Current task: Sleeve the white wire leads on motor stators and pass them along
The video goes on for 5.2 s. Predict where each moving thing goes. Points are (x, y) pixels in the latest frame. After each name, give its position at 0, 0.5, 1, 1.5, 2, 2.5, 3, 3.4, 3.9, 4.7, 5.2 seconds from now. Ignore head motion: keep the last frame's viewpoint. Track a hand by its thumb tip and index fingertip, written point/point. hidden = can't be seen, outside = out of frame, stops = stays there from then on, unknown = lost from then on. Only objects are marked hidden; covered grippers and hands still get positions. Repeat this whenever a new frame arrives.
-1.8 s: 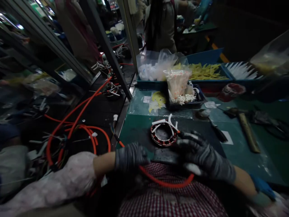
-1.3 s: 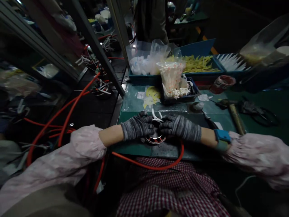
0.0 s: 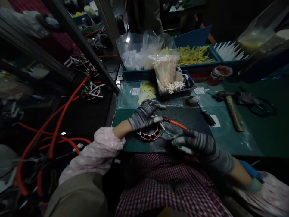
motor stator with orange cable and white leads: (149, 129) (148, 127) (150, 129) (148, 128) (147, 128) (148, 128) (151, 128) (146, 127) (149, 128) (151, 131) (154, 135)
left hand: (162, 118)/(165, 111) (170, 138)/(172, 125) (149, 136)/(152, 130) (144, 99)/(141, 98) (140, 100)/(138, 99) (131, 91)/(131, 85) (154, 144)/(157, 134) (146, 148)/(152, 144) (152, 144)/(154, 114) (151, 149)/(150, 123) (153, 150)/(152, 127)
right hand: (175, 145)/(169, 144) (179, 136)/(181, 131) (171, 122)/(171, 112) (158, 132)/(154, 127) (156, 134)/(152, 129) (161, 126)/(158, 122) unknown

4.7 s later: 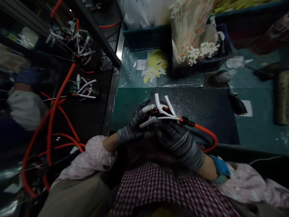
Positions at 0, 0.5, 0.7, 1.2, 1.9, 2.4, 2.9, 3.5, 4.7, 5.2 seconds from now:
motor stator with orange cable and white leads: (156, 116) (159, 120) (159, 120) (162, 119) (166, 121) (175, 118) (181, 116) (163, 105) stops
white cable tie: hidden hidden hidden hidden hidden hidden hidden hidden (212, 55) (192, 83)
left hand: (155, 135)/(155, 106) (157, 136)/(158, 112) (157, 135)/(157, 112) (165, 136)/(166, 111) (164, 135)/(165, 113) (173, 129)/(167, 109) (174, 126)/(182, 109) (164, 114)/(162, 86) (161, 119)/(168, 114) (166, 122)/(167, 113)
right hand: (162, 131)/(152, 129) (172, 130)/(164, 128) (168, 130)/(161, 127) (170, 126)/(166, 112) (175, 128)/(174, 113) (181, 130)/(177, 120) unknown

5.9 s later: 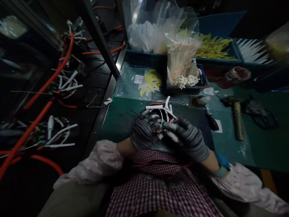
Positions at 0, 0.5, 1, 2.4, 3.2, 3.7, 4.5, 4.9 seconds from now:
white cable tie: (163, 125) (166, 130) (164, 126) (172, 107) (172, 107) (172, 107) (172, 107) hidden
white cable tie: hidden hidden hidden hidden (179, 77) (189, 131) (165, 137) (155, 126)
left hand: (164, 131)/(162, 126) (164, 131)/(165, 124) (164, 131)/(162, 127) (145, 132)/(146, 129) (158, 130)/(153, 125) (158, 132)/(152, 125) stops
right hand: (167, 130)/(165, 126) (166, 124)/(161, 123) (165, 132)/(163, 129) (178, 116)/(173, 109) (172, 84)/(172, 77) (202, 116)/(193, 107) (177, 150)/(175, 145) (155, 121)/(154, 117)

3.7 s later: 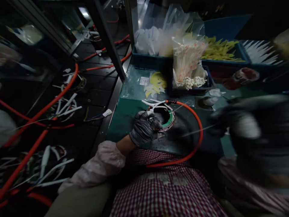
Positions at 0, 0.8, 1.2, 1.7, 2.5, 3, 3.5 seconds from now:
white cable tie: (198, 131) (172, 137) (161, 127) (165, 128) (164, 127) (169, 117) hidden
left hand: (164, 133)/(157, 125) (162, 132)/(155, 127) (162, 131)/(155, 126) (161, 133)/(155, 126) (161, 133)/(156, 126) (162, 131)/(158, 128) (156, 112)/(155, 105)
right hand: (211, 115)/(201, 107) (185, 150)/(183, 145) (161, 121)/(159, 118) (165, 122)/(162, 120) (163, 135)/(161, 131) (173, 107)/(169, 107) (207, 99)/(212, 99)

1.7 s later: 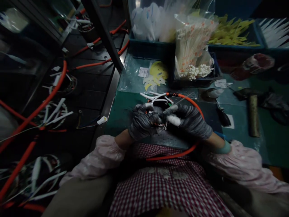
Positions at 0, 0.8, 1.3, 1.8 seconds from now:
white cable tie: (164, 123) (164, 122) (170, 111) hidden
left hand: (161, 127)/(155, 120) (161, 128)/(155, 121) (162, 126)/(158, 122) (156, 106)/(155, 98)
right hand: (165, 117)/(162, 114) (163, 130)/(161, 126) (175, 100)/(169, 100) (212, 91)/(217, 91)

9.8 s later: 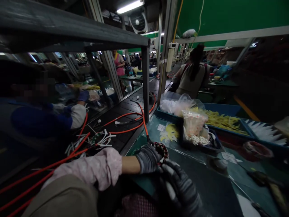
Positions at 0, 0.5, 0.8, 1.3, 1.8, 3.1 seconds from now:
motor stator with orange cable and white leads: (158, 153) (160, 159) (166, 157) (169, 164) (164, 168) (164, 168)
right hand: (168, 180)/(159, 165) (153, 185)/(153, 159) (177, 164)/(167, 159) (190, 215)/(179, 203) (169, 176)/(165, 167) unknown

